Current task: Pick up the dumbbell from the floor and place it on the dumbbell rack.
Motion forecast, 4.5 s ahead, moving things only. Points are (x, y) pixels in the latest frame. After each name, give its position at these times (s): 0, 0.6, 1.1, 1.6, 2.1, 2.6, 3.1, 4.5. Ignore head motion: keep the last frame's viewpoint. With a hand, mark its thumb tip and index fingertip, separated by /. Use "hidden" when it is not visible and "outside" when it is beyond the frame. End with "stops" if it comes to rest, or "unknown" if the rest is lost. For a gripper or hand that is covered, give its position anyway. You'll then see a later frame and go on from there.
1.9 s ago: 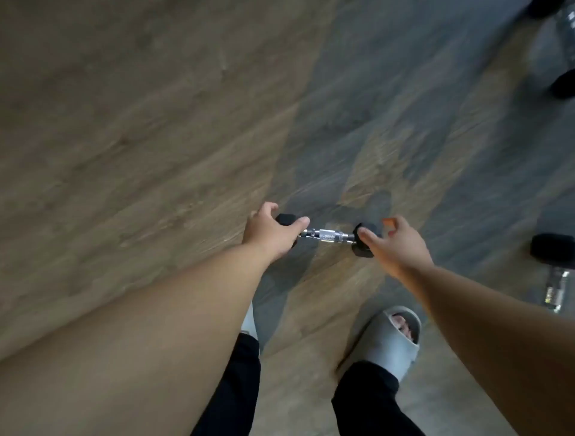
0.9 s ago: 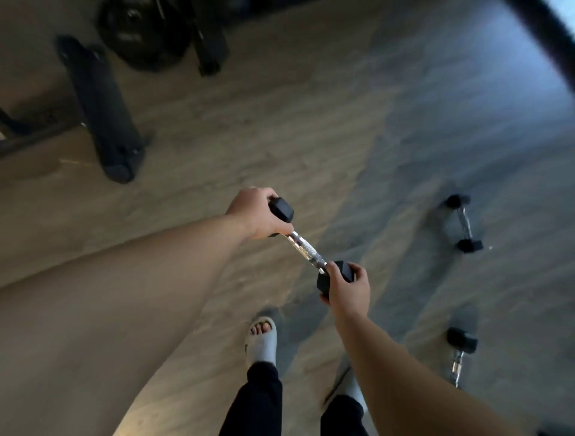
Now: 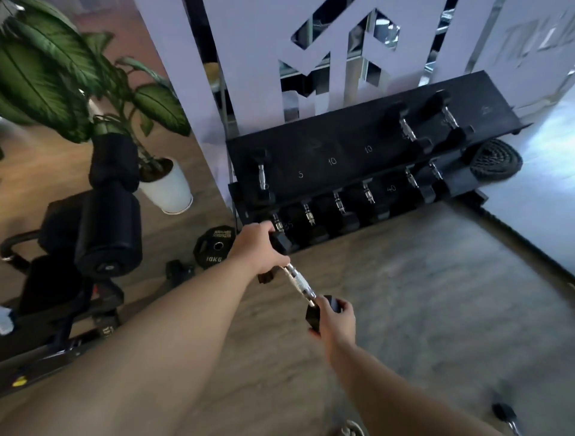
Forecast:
small black hex dumbbell: (300, 283) (284, 192) (299, 169) (302, 177) (304, 179) (302, 173) stops
black hex dumbbell: (261, 176) (261, 176) (261, 176) (261, 176) (261, 176) (261, 176) (263, 175) (331, 137)
left hand: (288, 257)/(273, 228) (279, 159)/(274, 142) (296, 140)/(293, 127) (299, 153)/(297, 143) (296, 155)/(297, 148) (283, 146)/(284, 141) (264, 163)/(271, 151) (328, 125)/(329, 112)
right hand: (315, 294)/(326, 296) (293, 194)/(303, 202) (308, 166)/(317, 182) (311, 176)/(321, 189) (307, 182)/(318, 189) (296, 170)/(304, 178) (267, 185)/(277, 202) (336, 151)/(350, 162)

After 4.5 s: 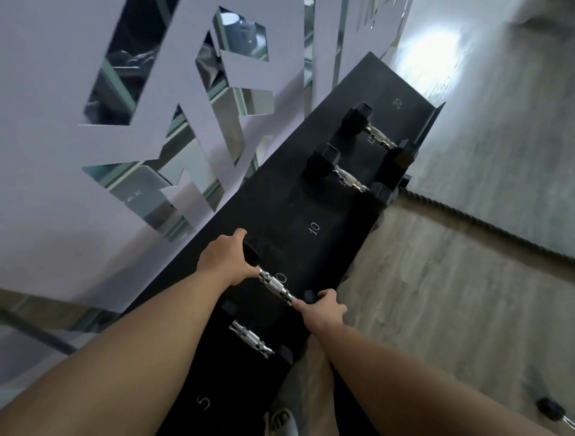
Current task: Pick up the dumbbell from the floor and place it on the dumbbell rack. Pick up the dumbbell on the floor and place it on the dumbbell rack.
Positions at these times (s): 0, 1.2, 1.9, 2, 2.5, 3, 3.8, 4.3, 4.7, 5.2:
black hex dumbbell: (277, 286) (324, 222) stops
left hand: (262, 268)/(244, 232) (310, 207)/(295, 185) (308, 209)/(296, 188) (308, 209)/(296, 188) (306, 210)/(294, 190) (307, 211)/(295, 190) (317, 199)/(306, 187) (439, 227)/(414, 206) outside outside
right hand: (295, 296)/(321, 294) (345, 229)/(363, 231) (343, 235)/(361, 237) (343, 235)/(361, 236) (342, 236)/(359, 238) (341, 235)/(360, 238) (387, 218)/(396, 208) (541, 258)/(562, 240) outside unknown

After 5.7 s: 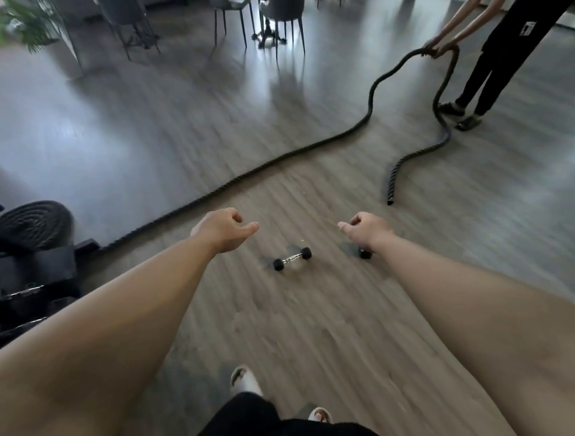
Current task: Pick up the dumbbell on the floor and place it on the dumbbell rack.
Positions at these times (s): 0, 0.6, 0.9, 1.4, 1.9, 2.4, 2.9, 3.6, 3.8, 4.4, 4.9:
small black hex dumbbell: (292, 259) (292, 259) (292, 259) (292, 257) (279, 250) (238, 222) (198, 333) outside outside outside outside
left hand: (261, 223)/(243, 223) (270, 207)/(261, 214) (269, 231)/(263, 237) (284, 257)/(275, 261) (269, 253)/(260, 255) (226, 229)/(212, 238) (177, 345)/(144, 362) outside outside outside outside
right hand: (336, 222)/(348, 227) (306, 200)/(314, 206) (300, 223)/(306, 226) (298, 251)/(305, 248) (289, 245)/(296, 243) (253, 219)/(263, 214) (219, 315)/(233, 297) outside outside outside outside

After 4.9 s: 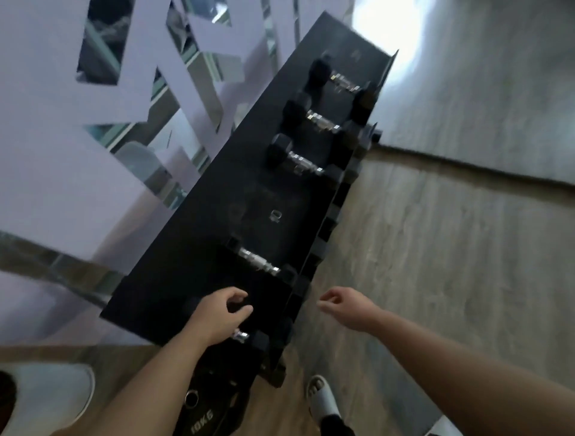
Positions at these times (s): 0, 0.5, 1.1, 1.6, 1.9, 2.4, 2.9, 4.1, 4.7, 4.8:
left hand: (251, 309)/(249, 297) outside outside outside outside outside outside outside outside outside
right hand: (317, 304)/(321, 304) outside outside outside outside outside outside outside outside outside

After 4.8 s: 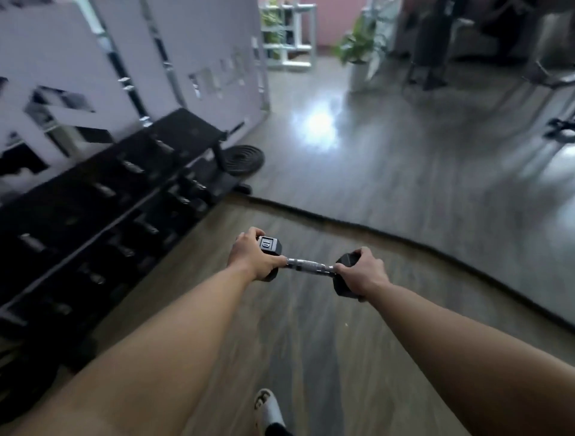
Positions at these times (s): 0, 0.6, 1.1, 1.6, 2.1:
black hex dumbbell marked 10: (309, 266) (135, 279) (97, 260) (88, 244) (88, 236)
left hand: (287, 259)/(265, 237) (63, 263)/(44, 245) (35, 229)/(25, 213) (39, 208)/(32, 194) (44, 199)/(46, 186)
right hand: (333, 264)/(351, 257) (116, 270)/(141, 264) (80, 241)/(102, 240) (77, 220)/(95, 219) (70, 214)/(87, 214)

